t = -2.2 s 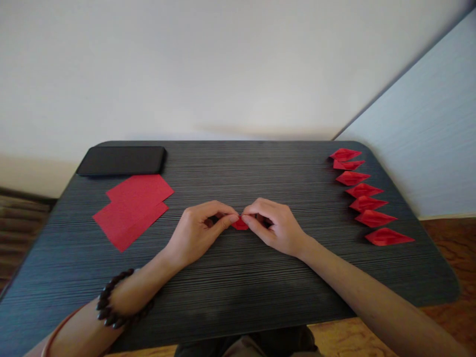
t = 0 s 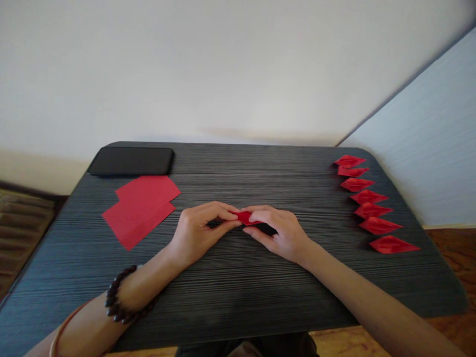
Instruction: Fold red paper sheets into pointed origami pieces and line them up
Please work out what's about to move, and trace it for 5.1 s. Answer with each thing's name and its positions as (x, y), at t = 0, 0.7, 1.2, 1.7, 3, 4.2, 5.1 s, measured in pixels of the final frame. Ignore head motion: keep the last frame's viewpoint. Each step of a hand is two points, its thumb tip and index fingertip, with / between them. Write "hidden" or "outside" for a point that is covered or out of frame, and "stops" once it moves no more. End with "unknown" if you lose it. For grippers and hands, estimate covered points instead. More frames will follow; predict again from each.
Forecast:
left hand: (237, 223)/(238, 221) (239, 219)/(229, 205) (233, 216)/(234, 215) (240, 219)/(238, 221) (238, 225)/(237, 219) (230, 218)/(234, 216) (234, 225)/(236, 206)
right hand: (249, 232)/(247, 221) (252, 216)/(258, 216) (255, 215)/(251, 213) (256, 215)/(251, 211) (261, 212)/(254, 204) (253, 222)/(251, 222) (258, 211)/(256, 212)

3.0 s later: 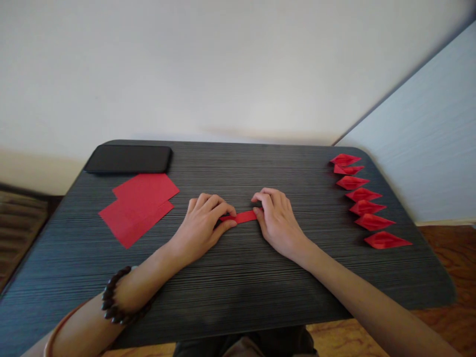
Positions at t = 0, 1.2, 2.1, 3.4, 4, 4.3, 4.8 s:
left hand: (236, 222)/(235, 216) (229, 215)/(232, 213) (232, 222)/(234, 204) (234, 221)/(246, 214) (232, 219)/(247, 212) (227, 219)/(233, 216) (226, 221)/(228, 220)
right hand: (259, 210)/(252, 202) (251, 219)/(249, 219) (256, 208)/(254, 210) (256, 208)/(254, 208) (254, 208)/(252, 204) (256, 208)/(253, 204) (259, 209)/(252, 205)

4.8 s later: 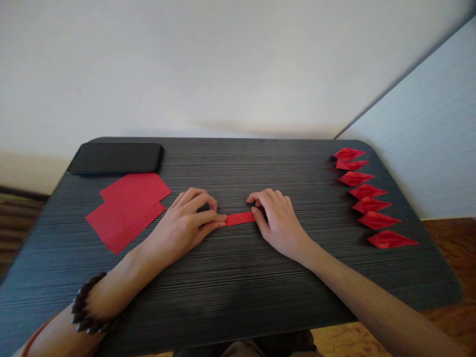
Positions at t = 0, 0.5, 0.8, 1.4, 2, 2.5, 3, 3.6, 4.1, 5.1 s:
left hand: (221, 223)/(224, 221) (222, 222)/(234, 219) (222, 222)/(235, 218) (219, 224)/(229, 216) (222, 222)/(229, 214) (221, 221)/(229, 216) (228, 223)/(231, 216) (227, 222)/(233, 214) (229, 223)/(236, 218) (232, 219)/(234, 216)
right hand: (257, 210)/(250, 205) (255, 210)/(249, 204) (251, 209)/(249, 204) (255, 209)/(247, 203) (245, 227)/(243, 215) (249, 222)/(245, 223) (251, 225)/(246, 222) (250, 223)/(241, 216) (246, 222)/(240, 219) (246, 216)/(243, 215)

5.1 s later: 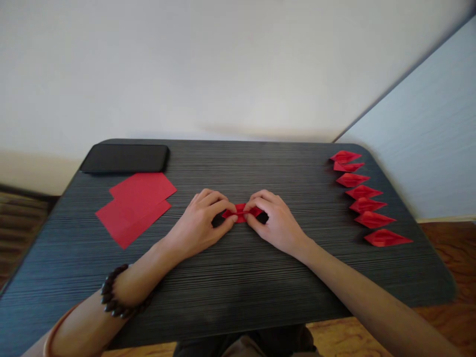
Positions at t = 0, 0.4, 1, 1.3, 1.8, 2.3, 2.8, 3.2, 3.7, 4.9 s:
red origami piece: (240, 212) (243, 213) (242, 214) (240, 213) (240, 212) (240, 210) (238, 214) (238, 215) (237, 215) (258, 210)
left hand: (234, 217)/(236, 214) (235, 216)/(237, 215) (234, 215)/(235, 215) (233, 214)/(234, 216) (225, 217)/(226, 211) (225, 215)/(229, 214) (226, 217)/(228, 214) (228, 219)/(229, 215) (228, 219)/(229, 213) (228, 204)/(227, 204)
right hand: (248, 214)/(245, 213) (246, 218)/(242, 217) (245, 216)/(243, 215) (248, 214)/(245, 215) (249, 220)/(244, 210) (256, 218)/(251, 210) (252, 217)/(255, 209) (250, 219)/(254, 211) (250, 219)/(253, 211) (274, 188)/(269, 188)

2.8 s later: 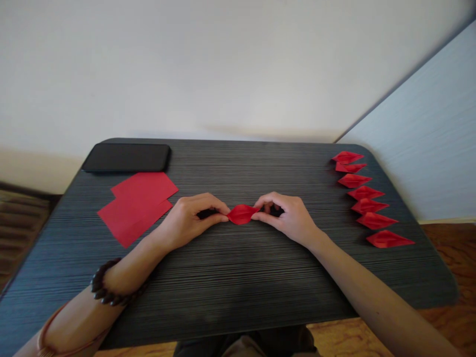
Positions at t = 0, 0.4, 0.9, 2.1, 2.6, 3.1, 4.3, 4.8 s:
red origami piece: (241, 214) (241, 215) (240, 215) (252, 194) (320, 155) stops
red paper sheet: (133, 213) (133, 213) (133, 213) (133, 213) (133, 213) (133, 213) (135, 199) (132, 198)
red paper sheet: (148, 186) (148, 186) (148, 186) (148, 186) (148, 186) (148, 186) (144, 194) (134, 206)
left hand: (228, 217)/(229, 214) (229, 219)/(230, 215) (230, 219)/(230, 213) (229, 204)/(229, 204) (245, 204)/(245, 204) (242, 206)/(244, 202) (144, 207)/(147, 201) unknown
right hand: (253, 218)/(257, 209) (251, 219)/(256, 211) (252, 219)/(255, 211) (276, 188)/(271, 189) (339, 151)/(339, 152) (297, 173)/(297, 167) (246, 194)/(240, 186) (246, 195)/(240, 188)

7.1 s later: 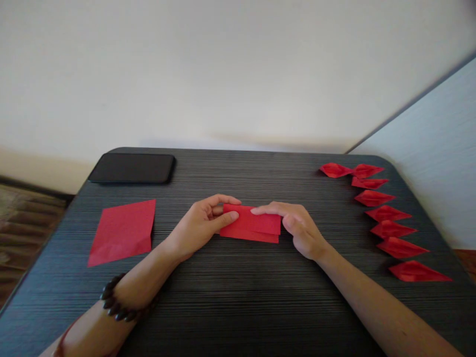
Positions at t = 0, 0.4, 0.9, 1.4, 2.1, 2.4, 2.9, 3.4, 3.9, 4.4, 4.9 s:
red paper sheet: (251, 223) (251, 224) (250, 224) (250, 224) (251, 223) (252, 223) (256, 233) (245, 222) (244, 221) (248, 230) (264, 224)
left hand: (240, 213)/(241, 205) (240, 209)/(243, 210) (240, 211)/(242, 208) (240, 212)/(241, 208) (239, 212)/(240, 210) (239, 214)/(242, 213) (245, 227)/(250, 223) (233, 213)/(237, 208) (235, 211)/(233, 207) (239, 219)/(244, 218) (224, 218)/(229, 217)
right hand: (278, 217)/(252, 214) (261, 225)/(258, 205) (260, 229)/(257, 204) (260, 231)/(256, 204) (261, 228)/(258, 204) (260, 231)/(254, 215) (257, 227)/(253, 226) (265, 222)/(263, 224) (264, 222)/(265, 213) (261, 228)/(257, 230) (274, 221)/(271, 223)

